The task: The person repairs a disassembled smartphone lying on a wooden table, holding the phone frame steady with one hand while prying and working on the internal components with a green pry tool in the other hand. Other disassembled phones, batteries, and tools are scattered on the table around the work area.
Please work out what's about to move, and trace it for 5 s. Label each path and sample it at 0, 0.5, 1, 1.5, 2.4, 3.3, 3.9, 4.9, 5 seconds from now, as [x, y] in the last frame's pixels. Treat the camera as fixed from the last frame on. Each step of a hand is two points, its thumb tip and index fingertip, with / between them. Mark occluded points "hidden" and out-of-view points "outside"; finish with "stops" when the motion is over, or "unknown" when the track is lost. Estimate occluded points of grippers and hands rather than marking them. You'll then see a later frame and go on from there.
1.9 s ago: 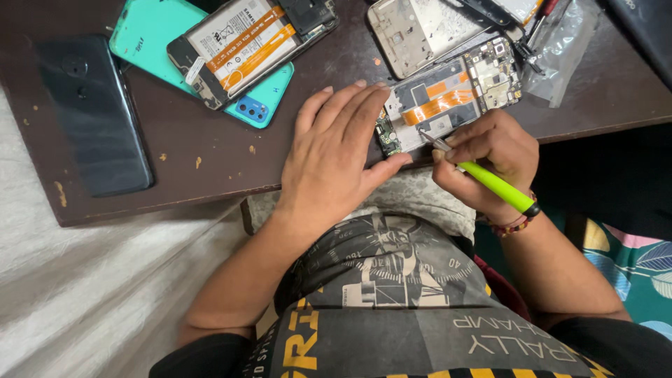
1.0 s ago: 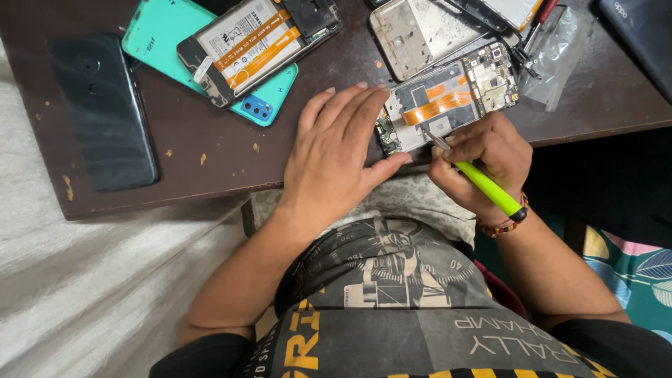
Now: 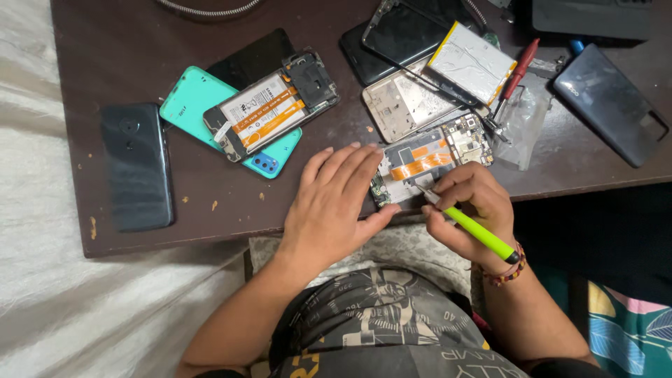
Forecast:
green-handled pry tool: [465, 222] [463, 218] [462, 216] [455, 220] stops
right hand: [427, 209]/[443, 206] [424, 204]/[441, 204] [421, 200]/[438, 202] [417, 202]/[433, 202] [417, 201]/[432, 202] [415, 198]/[433, 198] stops

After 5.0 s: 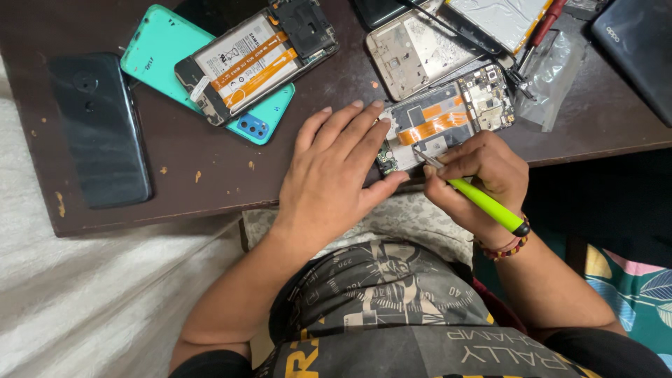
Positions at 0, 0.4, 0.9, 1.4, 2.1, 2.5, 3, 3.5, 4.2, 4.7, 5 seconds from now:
green-handled pry tool: [471, 192] [476, 192] [481, 192] [482, 200] [492, 189] [499, 187] [482, 177] [474, 180] stops
left hand: [401, 178]/[382, 122] [402, 178]/[383, 124] [404, 175]/[391, 113] [403, 198]/[409, 179] [403, 182]/[404, 139] [408, 180]/[394, 134] [406, 173]/[391, 127] [402, 171]/[388, 125] [400, 174]/[385, 128] stops
right hand: [426, 170]/[448, 173] [430, 168]/[451, 169] [437, 178]/[459, 172] [440, 207]/[461, 192] [452, 191]/[466, 183] [450, 178]/[468, 171] [433, 165]/[454, 160] [426, 162]/[447, 161] [426, 161]/[445, 161] [427, 162]/[447, 162] [428, 167]/[449, 165]

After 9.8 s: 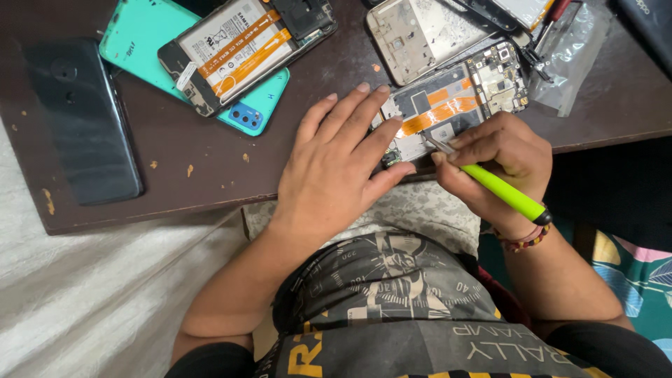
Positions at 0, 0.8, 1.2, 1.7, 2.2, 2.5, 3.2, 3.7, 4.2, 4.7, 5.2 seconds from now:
green-handled pry tool: [487, 180] [540, 167] [601, 178] [654, 123] [569, 145] [583, 142] [599, 130] [586, 156] [539, 167] [561, 145] [579, 143]
open phone frame with circuit board: [452, 104] [456, 96] [445, 89] [455, 80] [463, 78] [463, 84] [454, 83] [438, 97] [441, 97] [440, 98] [436, 100]
orange flex cable with pale back: [439, 113] [439, 113] [439, 113] [439, 113] [439, 113] [439, 113] [439, 113] [439, 113] [439, 113] [439, 113] [423, 106]
left hand: [408, 170]/[392, 121] [410, 167]/[386, 79] [393, 161]/[373, 87] [392, 144]/[384, 99] [406, 142]/[398, 84] [411, 162]/[396, 80] [403, 165]/[388, 83] [380, 167]/[371, 91] [395, 150]/[382, 93] [389, 139]/[381, 102] [383, 140]/[381, 119]
right hand: [435, 158]/[458, 158] [488, 151]/[509, 147] [577, 131]/[561, 123] outside/[600, 90] [540, 125]/[500, 94] [551, 123]/[508, 92] [572, 113]/[519, 81] [560, 144]/[502, 110] [501, 160]/[477, 113] [547, 115]/[486, 106] [551, 126]/[507, 106]

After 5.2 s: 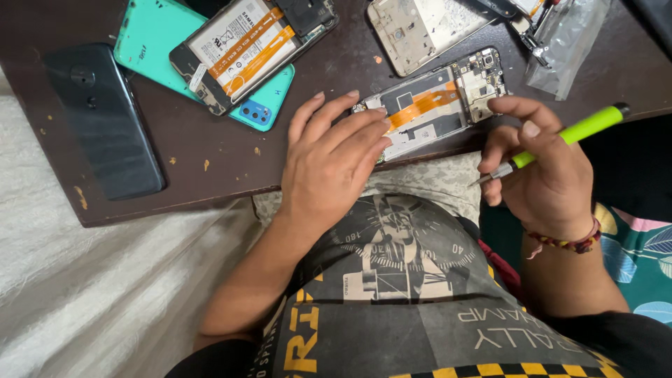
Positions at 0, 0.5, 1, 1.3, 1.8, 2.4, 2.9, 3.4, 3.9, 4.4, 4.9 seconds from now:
green-handled pry tool: [556, 142] [525, 94] [504, 86] [490, 90] [500, 110] hidden hidden hidden [398, 188] [521, 122] [494, 135]
open phone frame with circuit board: [433, 106] [429, 112] [426, 119] [426, 119] [429, 117] [435, 108] [431, 99] [434, 107] [440, 104] [437, 100] [438, 98]
orange flex cable with pale back: [422, 107] [418, 113] [404, 127] [400, 125] [407, 134] [409, 124] [400, 108] [407, 120] [420, 114] [421, 109] [419, 107]
left hand: [386, 144]/[384, 126] [382, 150]/[383, 136] [381, 152]/[379, 131] [379, 150]/[378, 129] [367, 131]/[372, 102] [367, 126]/[373, 101] [366, 120]/[367, 93] [368, 126]/[368, 100] [375, 126]/[373, 100] [392, 137]/[382, 99] [395, 140]/[382, 94]
right hand: [533, 127]/[497, 107] [468, 107]/[478, 95] [451, 103]/[465, 91] [444, 109]/[456, 99] [446, 121]/[453, 103] [389, 146]/[375, 125] [372, 112]/[364, 90] [374, 124]/[367, 102] [398, 191]/[381, 175] [480, 134]/[464, 87] [464, 147]/[461, 86]

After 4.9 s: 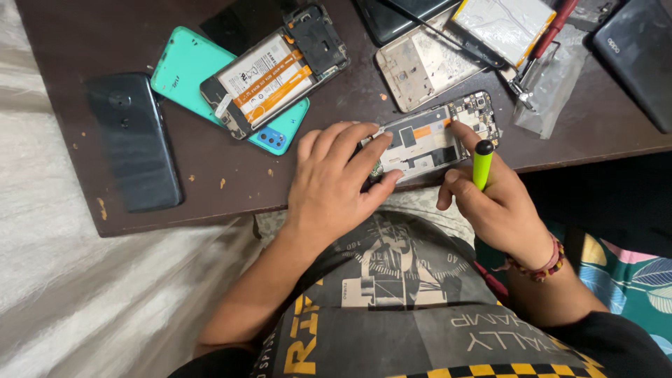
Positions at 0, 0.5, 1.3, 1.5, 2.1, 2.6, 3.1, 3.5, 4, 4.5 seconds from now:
green-handled pry tool: [481, 173] [487, 166] [509, 147] [486, 169] [484, 140] [458, 136] [461, 131] [463, 131] [475, 123] [470, 123]
open phone frame with circuit board: [433, 140] [427, 139] [430, 140] [429, 142] [428, 144] [419, 145] [416, 145] [414, 145] stops
orange flex cable with pale back: [417, 148] [414, 147] [416, 148] [417, 148] [416, 150] [406, 154] stops
left hand: [395, 174]/[385, 136] [393, 174]/[383, 134] [395, 178]/[386, 136] [394, 178]/[385, 137] [392, 180]/[382, 139] [387, 184]/[377, 139] [391, 196]/[374, 142] [389, 196]/[373, 147] [388, 196]/[372, 151] [389, 197]/[373, 153]
right hand: [455, 182]/[453, 129] [457, 174]/[454, 127] [472, 164]/[465, 123] [452, 180]/[464, 124] [454, 146]/[469, 127] [439, 134]/[453, 132] [439, 132]/[456, 135] [438, 137]/[446, 140] [442, 137]/[442, 137] [439, 141]/[438, 142]

